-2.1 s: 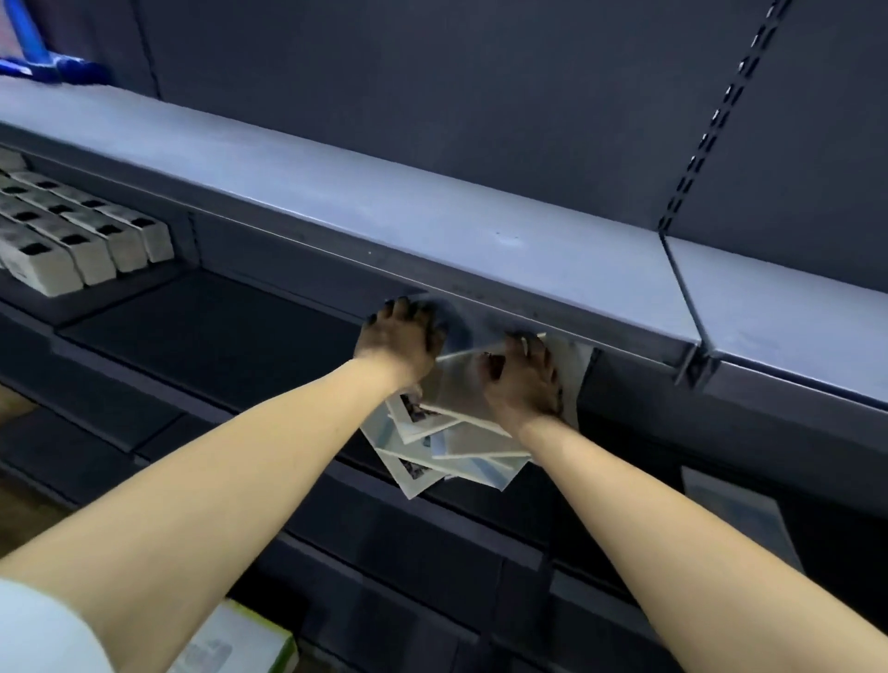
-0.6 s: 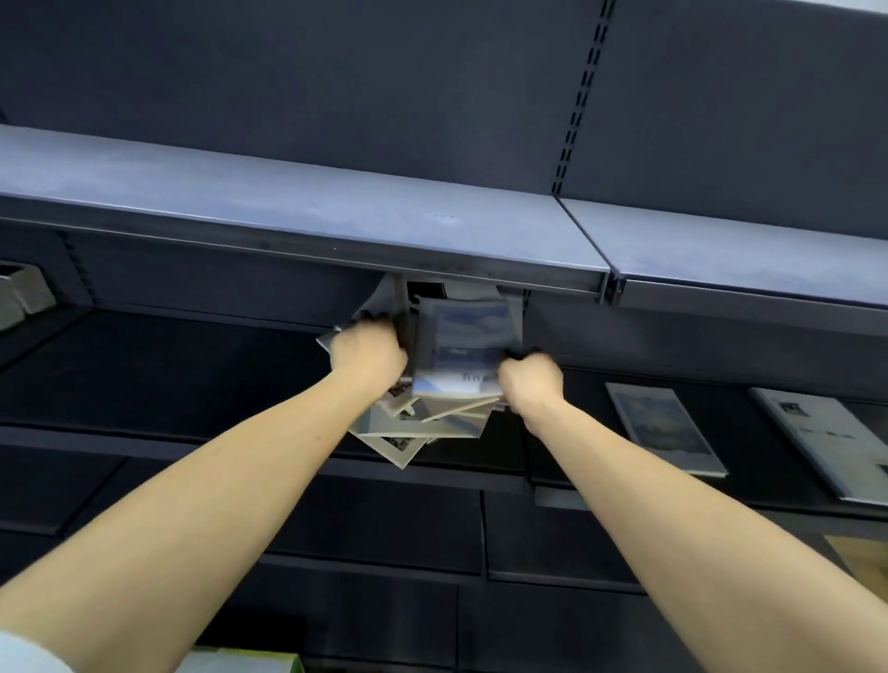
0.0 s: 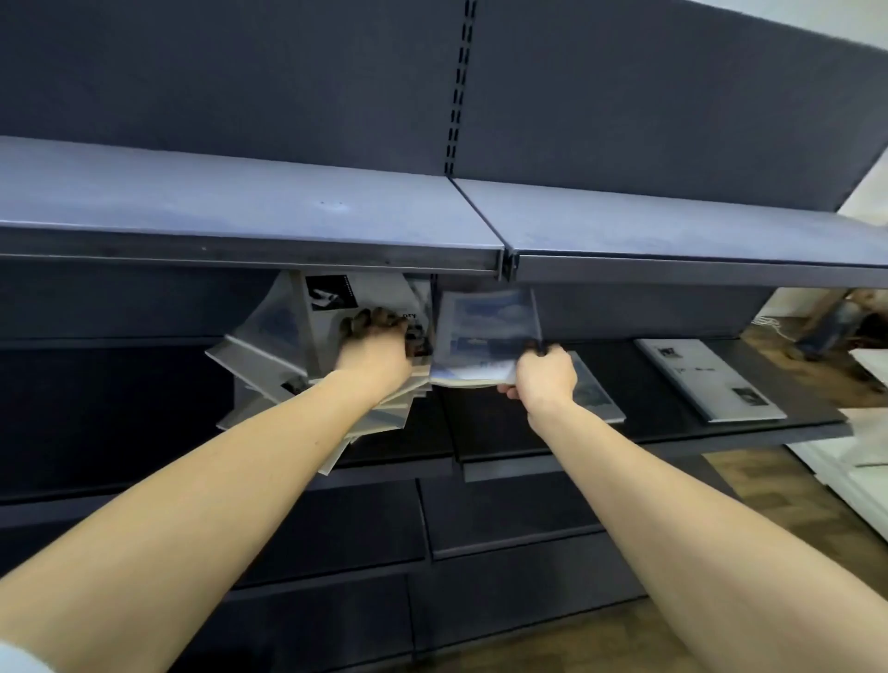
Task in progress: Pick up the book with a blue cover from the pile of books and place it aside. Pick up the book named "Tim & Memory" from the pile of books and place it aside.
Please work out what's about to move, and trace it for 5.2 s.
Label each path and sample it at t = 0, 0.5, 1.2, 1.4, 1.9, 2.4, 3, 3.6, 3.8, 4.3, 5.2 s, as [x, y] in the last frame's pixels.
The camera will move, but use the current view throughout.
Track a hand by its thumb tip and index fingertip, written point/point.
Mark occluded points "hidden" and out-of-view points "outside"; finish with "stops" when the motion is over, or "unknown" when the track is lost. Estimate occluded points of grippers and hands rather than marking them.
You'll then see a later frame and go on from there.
blue-cover book: [484, 337] [568, 371] [608, 389] [596, 392] [577, 384] [569, 384] [578, 385] stops
white Tim & Memory book with dark photo: [358, 308] [358, 308] [358, 308] [358, 308] [358, 308] [358, 308] [358, 308] [358, 308] [358, 308] [360, 320] [378, 327]
left hand: [399, 342]/[402, 323] [489, 362]/[487, 336] [561, 384]/[548, 364] [554, 402]/[538, 382] [534, 404]/[517, 387] [529, 401]/[513, 388] [527, 394]/[511, 367] [437, 379]/[408, 357] [385, 376]/[356, 359] [314, 388]/[286, 371] [299, 378]/[281, 336]
right hand: [535, 349]/[528, 350] [616, 379]/[605, 387] [653, 402]/[645, 400] [635, 404]/[628, 400] [594, 399]/[608, 384] [585, 401]/[601, 390] [562, 386]/[560, 365] [466, 375]/[456, 345] [422, 374]/[418, 337] [393, 355]/[406, 353] [429, 361]/[435, 343]

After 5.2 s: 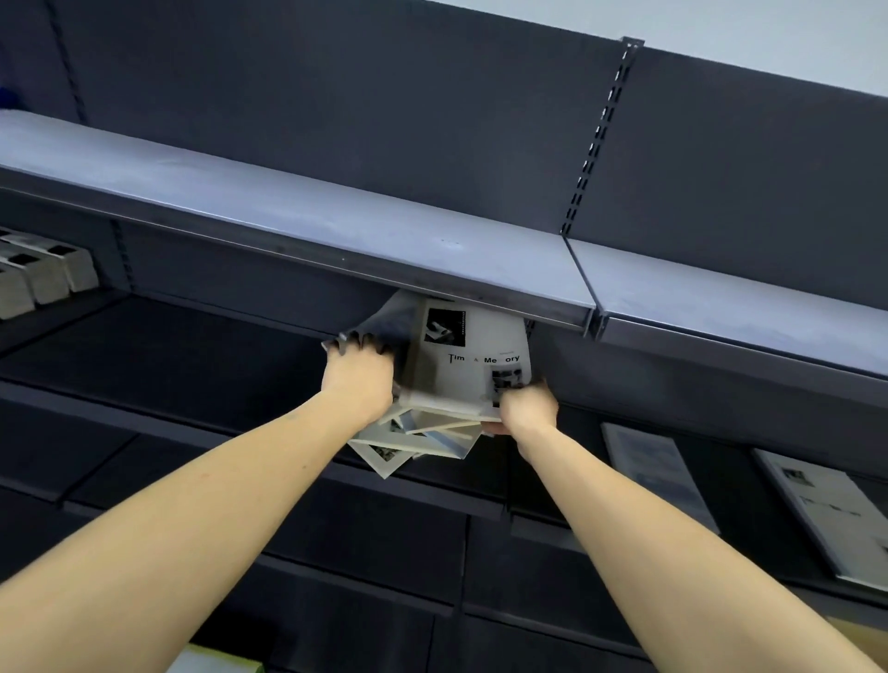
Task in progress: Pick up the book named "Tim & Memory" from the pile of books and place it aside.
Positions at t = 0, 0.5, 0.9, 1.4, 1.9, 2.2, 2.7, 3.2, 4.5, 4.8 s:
white Tim & Memory book with dark photo: [466, 358] [501, 377] [584, 414] [769, 532] outside outside outside outside outside outside
left hand: [387, 383]/[383, 344] [422, 386]/[430, 353] [487, 415]/[496, 386] [626, 497]/[632, 466] [769, 621]/[768, 576] [825, 645]/[828, 605] [846, 607]/[847, 573] [823, 554]/[820, 529] [830, 536]/[806, 512] [826, 530]/[804, 512]
right hand: [505, 401]/[514, 386] [558, 437]/[554, 408] [645, 468]/[639, 456] [847, 616]/[825, 586] outside outside outside outside outside outside

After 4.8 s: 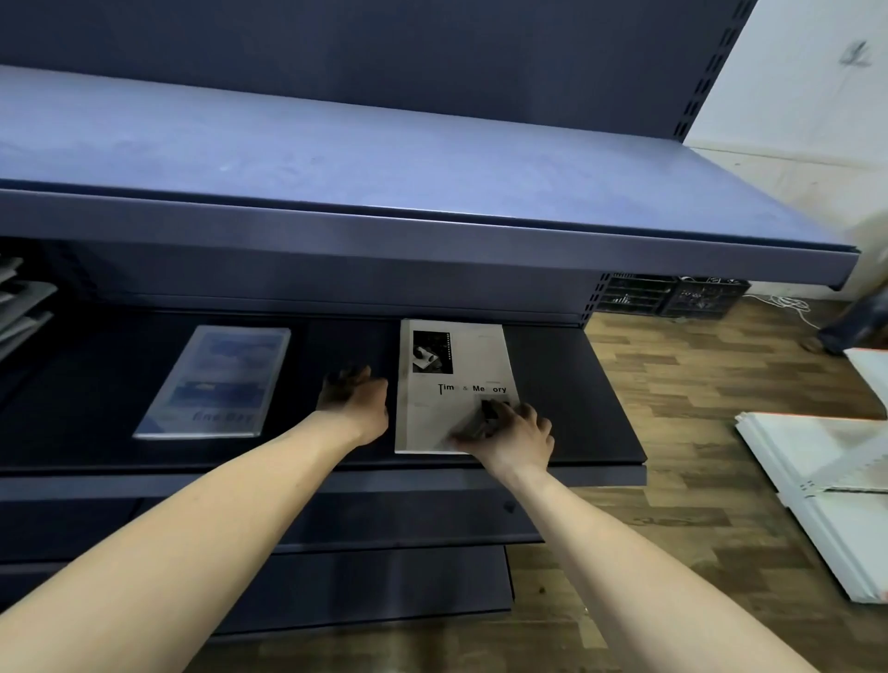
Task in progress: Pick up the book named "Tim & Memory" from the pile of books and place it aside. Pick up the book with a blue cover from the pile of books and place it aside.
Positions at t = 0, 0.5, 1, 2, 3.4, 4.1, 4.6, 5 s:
left hand: [380, 402]/[383, 384] [378, 404]/[379, 388] [377, 410]/[378, 388] [87, 482]/[56, 454] outside outside outside outside
right hand: [446, 435]/[489, 401] [447, 428]/[487, 398] [450, 420]/[496, 387] [107, 468]/[139, 424] outside outside outside outside

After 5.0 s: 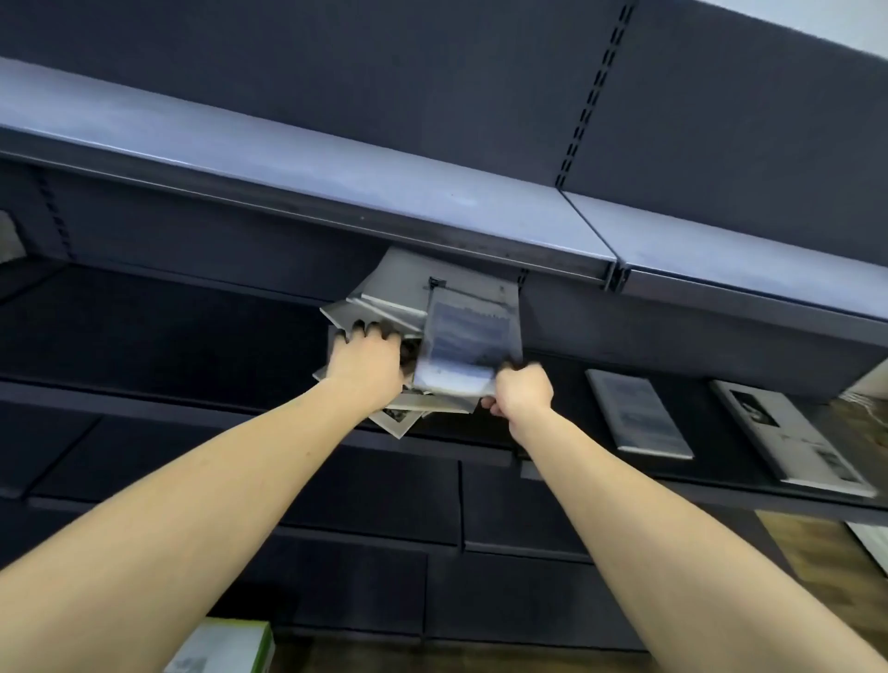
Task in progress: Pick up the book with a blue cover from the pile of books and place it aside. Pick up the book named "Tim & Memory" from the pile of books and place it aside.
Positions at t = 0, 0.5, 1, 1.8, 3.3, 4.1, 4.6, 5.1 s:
blue-cover book: [465, 344] [572, 379] [688, 432] [683, 450] [628, 409] [635, 409] stops
left hand: [401, 363]/[390, 339] [486, 384]/[484, 360] [610, 427]/[602, 399] [638, 457]/[624, 431] [608, 410]/[592, 386] [619, 410]/[601, 388] [613, 420]/[593, 394] [552, 450]/[525, 424]
right hand: [511, 367]/[511, 371] [620, 403]/[611, 403] [749, 461]/[731, 463] [746, 469]/[729, 469] [668, 420]/[680, 426] [665, 419]/[671, 410] [642, 415]/[632, 400] [589, 433]/[574, 404]

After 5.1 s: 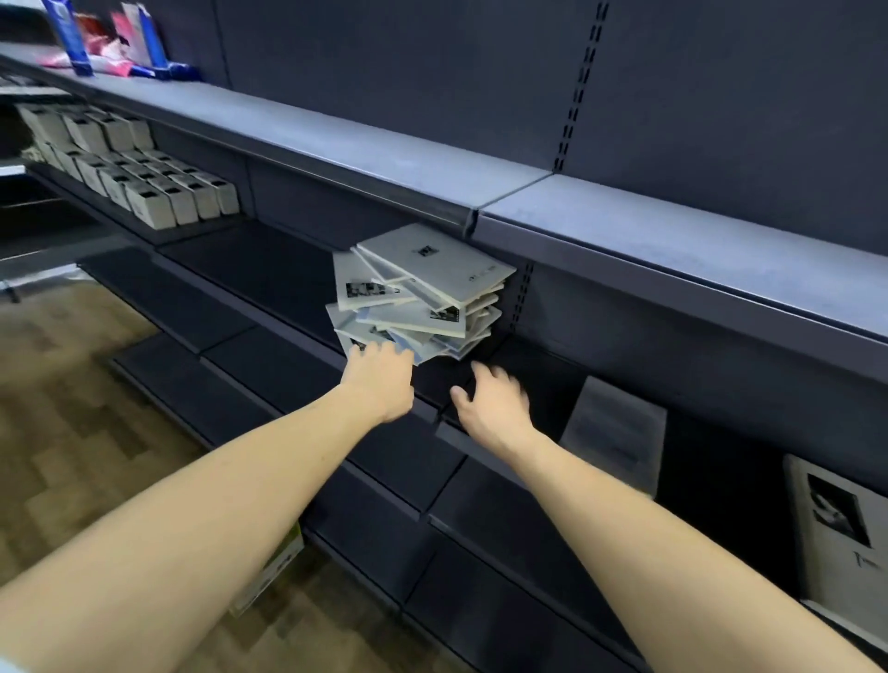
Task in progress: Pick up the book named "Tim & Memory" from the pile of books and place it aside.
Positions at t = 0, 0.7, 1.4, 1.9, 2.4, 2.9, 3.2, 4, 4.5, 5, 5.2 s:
white Tim & Memory book with pale blue spine: [433, 261] [433, 261] [433, 261] [424, 262] [370, 244] [369, 259] [378, 300] [393, 307] [461, 355] [569, 456] [630, 519]
left hand: [407, 383]/[403, 359] [330, 334]/[336, 308] [361, 300]/[365, 259] [383, 284]/[386, 258] [348, 300]/[353, 254] [333, 318]/[336, 254] [334, 333]/[362, 298] [353, 309]/[367, 281] [403, 326]/[422, 309] [497, 394]/[517, 373] [539, 433]/[560, 409]
right hand: [457, 387]/[474, 367] [366, 322]/[389, 306] [387, 284]/[425, 256] [404, 289]/[422, 259] [367, 270]/[371, 269] [384, 262]/[387, 261] [400, 319]/[408, 327] [428, 333]/[432, 330] [485, 397]/[488, 391] [604, 539]/[603, 516] [679, 628]/[672, 596]

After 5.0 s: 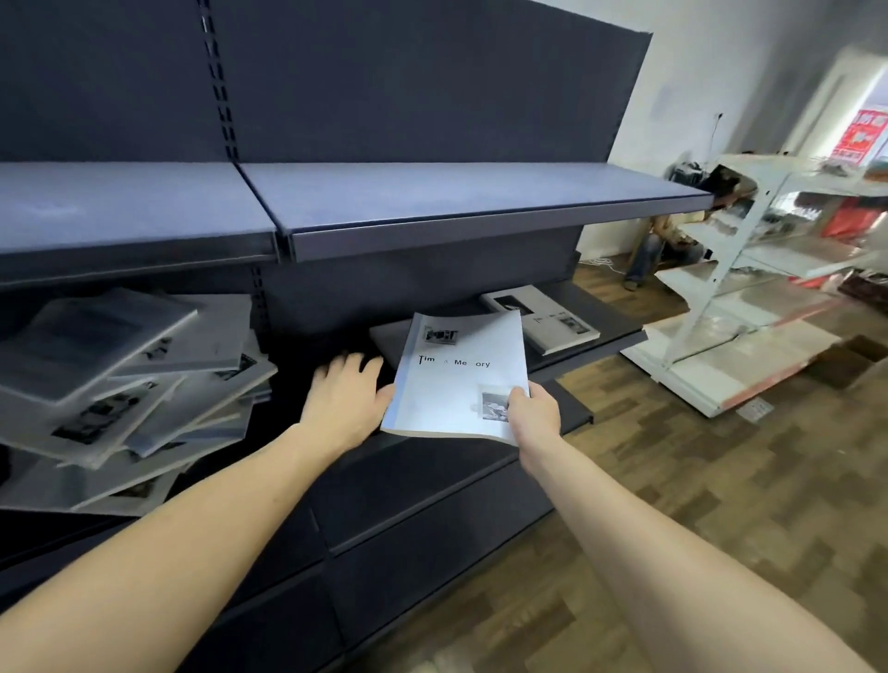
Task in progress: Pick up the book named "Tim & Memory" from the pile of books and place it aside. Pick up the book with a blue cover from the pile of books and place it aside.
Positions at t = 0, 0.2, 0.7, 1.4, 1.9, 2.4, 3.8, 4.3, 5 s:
white Tim & Memory book with pale blue spine: [459, 376] [505, 378] [581, 393] [563, 350] [537, 332] [521, 331] [516, 324] [516, 324] hidden
left hand: [388, 380]/[376, 356] [435, 379]/[423, 355] [531, 390]/[521, 364] [525, 346]/[516, 327] [518, 328]/[505, 311] [527, 325]/[511, 312] [509, 356]/[481, 342] [393, 438]/[355, 422] [190, 455]/[157, 436]
right hand: [520, 395]/[504, 388] [568, 398]/[550, 391] [648, 411]/[633, 404] [614, 344]/[603, 345] [571, 322]/[579, 323] [569, 314]/[570, 307] [528, 327]/[504, 321] [424, 420]/[396, 401] [189, 413]/[168, 387]

